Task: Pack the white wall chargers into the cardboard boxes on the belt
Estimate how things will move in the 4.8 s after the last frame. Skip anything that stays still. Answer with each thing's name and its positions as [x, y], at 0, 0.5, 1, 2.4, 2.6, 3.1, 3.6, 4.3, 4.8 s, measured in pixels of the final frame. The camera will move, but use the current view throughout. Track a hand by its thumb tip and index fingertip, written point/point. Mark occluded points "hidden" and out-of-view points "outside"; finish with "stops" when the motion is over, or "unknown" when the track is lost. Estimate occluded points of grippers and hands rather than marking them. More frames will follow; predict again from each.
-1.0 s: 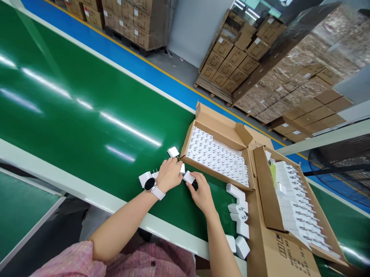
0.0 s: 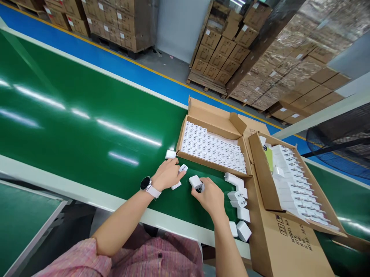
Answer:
white wall charger: [200, 188] [207, 186] [199, 182] [217, 129] hidden hidden hidden hidden hidden
white wall charger: [195, 182] [193, 177] [193, 178] [213, 129] hidden hidden hidden hidden hidden
white wall charger: [183, 168] [188, 172] [190, 178] [210, 130] hidden hidden hidden hidden hidden
white wall charger: [176, 185] [184, 184] [185, 176] hidden hidden hidden hidden hidden hidden
white wall charger: [171, 155] [171, 155] [171, 155] [171, 155] [171, 155] [211, 174] [195, 182] [189, 182] [196, 183]
white wall charger: [121, 169] [121, 169] [121, 169] [121, 169] [121, 169] [121, 169] [121, 169] [188, 194] [229, 210]
white wall charger: hidden hidden hidden hidden hidden hidden [212, 190] [197, 185] [209, 187]
white wall charger: hidden hidden hidden hidden hidden hidden hidden [202, 188] [215, 190]
left hand: [184, 173]/[181, 173] [187, 194]/[182, 179] [184, 186]/[186, 175] [179, 164]/[185, 162] [179, 165]/[185, 162] [188, 173]/[191, 170] [192, 189]/[195, 182] [189, 193]/[193, 182] [194, 190]/[196, 183]
right hand: [194, 187]/[195, 183] [198, 187]/[203, 179] [191, 183]/[192, 176] [209, 131]/[213, 128] [209, 126]/[208, 131] [220, 184]/[209, 176] [211, 191]/[209, 177] [195, 191]/[194, 179] [225, 211]/[231, 212]

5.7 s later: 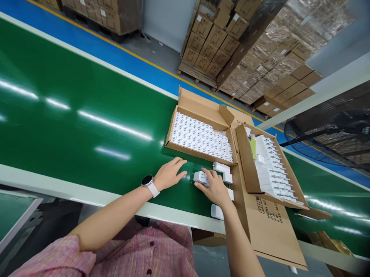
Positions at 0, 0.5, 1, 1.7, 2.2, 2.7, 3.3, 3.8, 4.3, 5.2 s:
white wall charger: [198, 177] [208, 178] [224, 124] hidden hidden hidden hidden hidden hidden hidden
white wall charger: [217, 177] [221, 160] hidden hidden hidden hidden hidden hidden hidden hidden
white wall charger: [202, 178] [215, 169] [228, 123] hidden hidden hidden hidden hidden hidden hidden
white wall charger: [206, 180] [218, 164] [232, 124] hidden hidden hidden hidden hidden hidden hidden
white wall charger: [219, 166] [219, 166] [219, 166] [219, 166] [216, 167] [198, 174] [187, 177] [186, 169] [182, 166] [180, 171]
white wall charger: hidden hidden [225, 169] [225, 169] [225, 169] [225, 169] [225, 169] [225, 169] [221, 167] [193, 172]
left hand: [185, 172]/[188, 164] [185, 172]/[188, 164] [184, 171]/[187, 164] [184, 169]/[186, 163] [185, 172]/[188, 167] [194, 186]/[195, 164] [193, 175]/[196, 174] [189, 167]/[192, 160] [191, 173]/[187, 166] [194, 183]/[193, 168]
right hand: [198, 183]/[202, 172] [228, 164]/[212, 164] [224, 126]/[227, 124] unknown

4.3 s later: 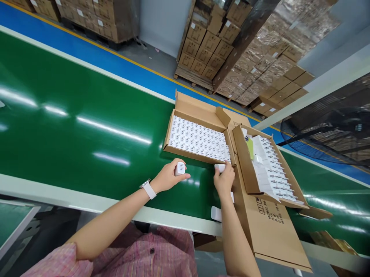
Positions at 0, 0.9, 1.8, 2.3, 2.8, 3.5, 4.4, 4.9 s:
white wall charger: [180, 168] [178, 173] [177, 172] [171, 170] [174, 168] [178, 177] [191, 183] [158, 144]
white wall charger: [220, 168] [192, 174] [191, 174] [181, 166] [182, 167] [183, 178] [191, 175] [166, 143]
white wall charger: [227, 179] [227, 179] [227, 179] [203, 175] [186, 181] [186, 182] [192, 167] [190, 130]
left hand: [190, 175]/[186, 168] [193, 185]/[192, 170] [193, 186]/[191, 171] [178, 160]/[187, 166] [185, 177]/[184, 169] [181, 190]/[183, 174] [182, 164]/[185, 158] [162, 140]/[168, 140]
right hand: [217, 167]/[224, 160] [197, 174]/[194, 167] [213, 174]/[209, 169] [206, 175]/[203, 169] [184, 183]/[185, 176] [177, 187]/[180, 172] [198, 167]/[189, 166] [190, 130]/[193, 129]

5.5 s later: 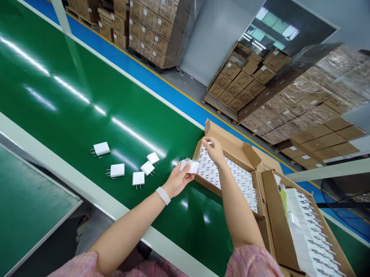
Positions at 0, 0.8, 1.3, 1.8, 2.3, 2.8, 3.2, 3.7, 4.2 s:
white wall charger: [183, 165] [186, 165] [191, 169] [194, 172] [225, 150] [219, 151] stops
white wall charger: [193, 167] [209, 141] [215, 140] [211, 146] hidden hidden hidden hidden hidden
white wall charger: [153, 158] [153, 158] [153, 158] [153, 158] [153, 158] [153, 158] [208, 193] [206, 194] [207, 202]
white wall charger: [147, 168] [147, 168] [147, 168] [147, 168] [147, 168] [147, 168] [206, 206] [214, 204] [214, 207]
white wall charger: [138, 178] [138, 178] [138, 178] [138, 178] [138, 178] [138, 178] [138, 178] [138, 178] [229, 231]
left hand: [191, 163]/[190, 162] [192, 164]/[191, 163] [198, 169]/[197, 168] [192, 165]/[197, 171] [192, 166]/[195, 165] [197, 177]/[200, 175] [189, 196]/[202, 196] [200, 201]/[206, 195] [193, 205]/[193, 192]
right hand: [201, 141]/[201, 142] [207, 139]/[213, 140] [213, 141]/[216, 141] [207, 149]/[206, 147] [222, 151]/[223, 149] [226, 177]/[224, 171] [199, 214]/[198, 203] [209, 207]/[211, 195] [214, 235]/[215, 226]

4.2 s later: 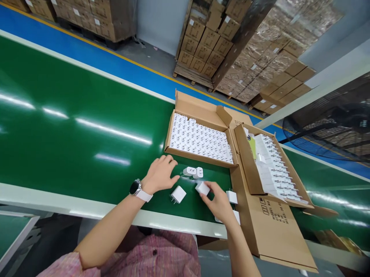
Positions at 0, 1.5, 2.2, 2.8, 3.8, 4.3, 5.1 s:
white wall charger: [190, 171] [180, 170] [193, 173] [186, 158] [188, 163] stops
white wall charger: [199, 172] [199, 172] [199, 172] [213, 188] [203, 138] [199, 121] [199, 121]
white wall charger: [202, 189] [191, 178] [204, 180] [219, 178] hidden hidden [209, 125]
white wall charger: [179, 194] [179, 194] [211, 183] [220, 169] hidden hidden hidden
white wall charger: hidden [175, 174] [191, 176] [183, 161] [151, 150] [139, 144] [139, 145]
left hand: [177, 178]/[176, 167] [175, 183]/[178, 166] [190, 184]/[194, 166] [185, 156]/[185, 160] [191, 167]/[187, 159] [192, 167]/[188, 160] [193, 169]/[188, 161]
right hand: [202, 194]/[202, 187] [187, 189]/[189, 167] [205, 190]/[207, 174] [230, 171]/[213, 166] unknown

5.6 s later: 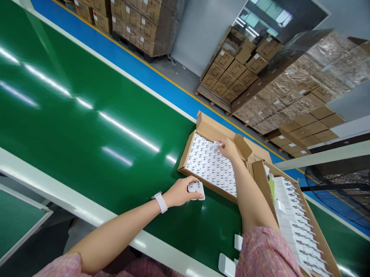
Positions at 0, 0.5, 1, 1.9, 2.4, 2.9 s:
white wall charger: [199, 189] [199, 191] [199, 182] hidden hidden hidden
white wall charger: [192, 187] [192, 189] [190, 182] [194, 185] [218, 169] [239, 162]
left hand: [204, 198]/[200, 186] [204, 201]/[199, 190] [201, 191]/[199, 178] [200, 192]/[199, 178] [197, 187]/[197, 174] [191, 177]/[194, 172]
right hand: [218, 146]/[216, 143] [217, 147]/[215, 145] [197, 195]/[193, 181] [215, 162]/[215, 160] [214, 174]/[217, 164] [236, 157]/[237, 160]

